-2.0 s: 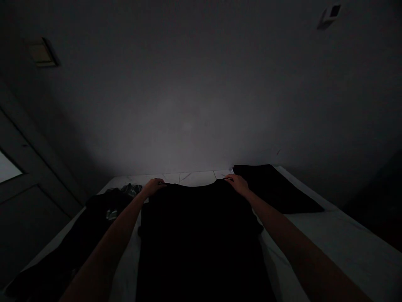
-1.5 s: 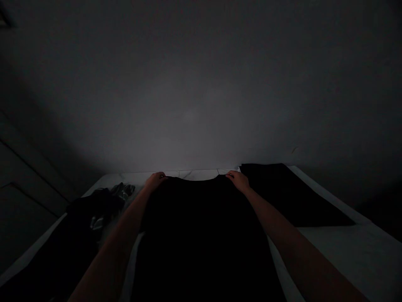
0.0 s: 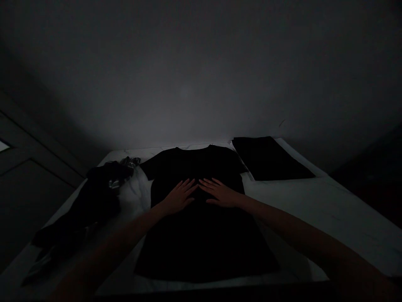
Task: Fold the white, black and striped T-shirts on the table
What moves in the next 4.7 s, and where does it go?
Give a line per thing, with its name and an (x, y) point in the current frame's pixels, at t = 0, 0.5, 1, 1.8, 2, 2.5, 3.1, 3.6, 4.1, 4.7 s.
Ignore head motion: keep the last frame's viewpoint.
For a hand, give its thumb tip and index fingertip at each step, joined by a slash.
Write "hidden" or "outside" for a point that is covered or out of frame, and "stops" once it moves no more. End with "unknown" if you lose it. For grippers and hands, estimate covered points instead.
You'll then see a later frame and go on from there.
left hand: (194, 199)/(198, 185) (175, 266)/(187, 240) (135, 268)/(152, 256) (117, 284)/(131, 278) (135, 272)/(140, 273) (191, 207)/(190, 191) (192, 192)/(189, 179) (184, 173)/(180, 163) (168, 160)/(167, 154) (201, 185)/(204, 175)
right hand: (205, 202)/(198, 186) (233, 260)/(216, 235) (269, 269)/(253, 256) (288, 272)/(280, 274) (268, 260)/(268, 266) (208, 210)/(208, 193) (198, 191)/(200, 179) (203, 173)/(207, 164) (212, 159)/(216, 152) (219, 175)/(215, 165)

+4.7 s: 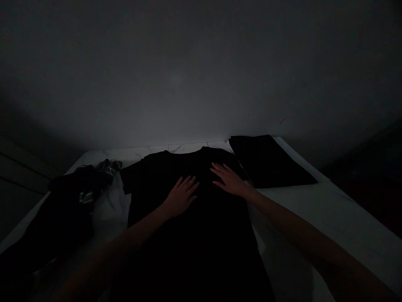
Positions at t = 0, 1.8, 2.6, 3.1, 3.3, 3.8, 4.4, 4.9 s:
black T-shirt: (190, 216) (190, 216) (183, 200) (182, 200) (182, 200) (186, 203) (186, 204) (187, 207)
left hand: (194, 195)/(198, 182) (237, 232)/(236, 226) (236, 173)/(228, 163) (238, 173)/(228, 162) (239, 174)/(231, 162) (242, 174)/(235, 165) (238, 175)/(236, 165) (242, 177)/(237, 164)
right hand: (214, 181)/(210, 170) outside (227, 158)/(229, 156) (228, 158)/(229, 154) (235, 154)/(234, 152) (236, 159)/(241, 161) (247, 158)/(246, 157) (217, 163)/(214, 160)

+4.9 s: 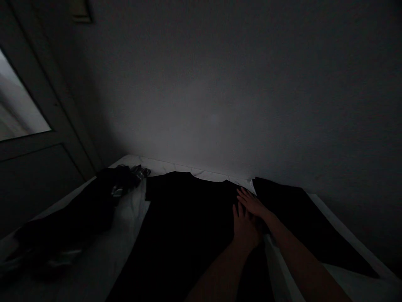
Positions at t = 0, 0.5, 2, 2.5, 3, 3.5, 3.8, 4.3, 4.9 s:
black T-shirt: (193, 237) (199, 230) (196, 261) (196, 261) (196, 261) (196, 261) (197, 237) (200, 246) (212, 264)
left hand: (263, 225)/(259, 208) (191, 182)/(193, 181) (186, 219)/(190, 206) outside (189, 225)/(189, 208) (183, 237)/(186, 217) (159, 234)/(165, 218) (144, 232)/(140, 229) (174, 273)/(183, 260)
right hand: (236, 199)/(233, 194) (194, 169)/(190, 169) (213, 241)/(221, 221) outside outside (164, 184)/(162, 183) (155, 183)/(152, 177) (175, 174)/(172, 169) (205, 181)/(203, 178)

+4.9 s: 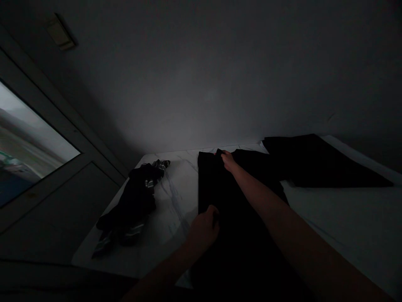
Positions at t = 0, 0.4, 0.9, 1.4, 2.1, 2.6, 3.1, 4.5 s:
black T-shirt: (242, 212) (243, 213) (244, 214) (245, 215) (238, 202) (234, 194) (235, 195) (240, 218)
left hand: (214, 223)/(218, 214) (217, 233)/(222, 221) (219, 269)/(229, 248) (217, 211)/(221, 207) (210, 166)/(211, 164) (201, 153)/(203, 153) (200, 152)/(202, 150) (230, 185)/(222, 173)
right hand: (218, 155)/(216, 154) (222, 160)/(219, 157) (216, 178)/(207, 174) (244, 268)/(228, 275) (217, 161)/(222, 157) (224, 162)/(221, 162) (229, 164)/(222, 161) (249, 211)/(252, 194)

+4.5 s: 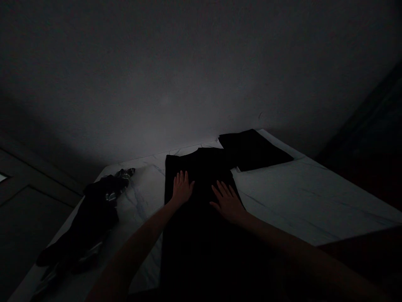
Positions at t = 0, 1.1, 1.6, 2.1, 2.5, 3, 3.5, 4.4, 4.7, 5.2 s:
black T-shirt: (202, 210) (205, 198) (198, 201) (192, 207) (191, 205) (190, 205) (193, 213) (193, 213) (193, 213) (192, 209)
left hand: (193, 182)/(186, 172) (231, 152)/(230, 149) unknown
right hand: (209, 201)/(211, 186) (244, 218)/(237, 209) (232, 225)/(218, 210) (203, 218)/(204, 213) (197, 168)/(198, 162) (194, 173)/(197, 165) (200, 224)/(197, 206) (215, 271)/(206, 259) (235, 271)/(214, 264) (230, 265)/(215, 255)

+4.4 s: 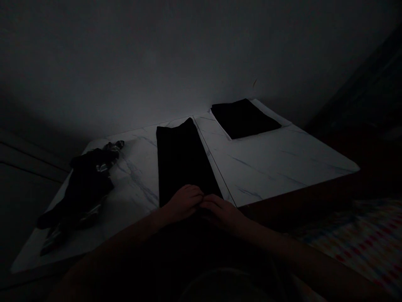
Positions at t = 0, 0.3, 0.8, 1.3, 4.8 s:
black T-shirt: (186, 174) (186, 174) (184, 172) (184, 176) (241, 115)
left hand: (197, 206)/(204, 204) (200, 218)/(206, 214) (170, 228)/(183, 216) (177, 238)/(185, 238) (224, 126)/(216, 118)
right hand: (205, 216)/(197, 208) (221, 216)/(204, 212) (217, 212)/(205, 207) (223, 198)/(217, 199) (248, 111)/(251, 110)

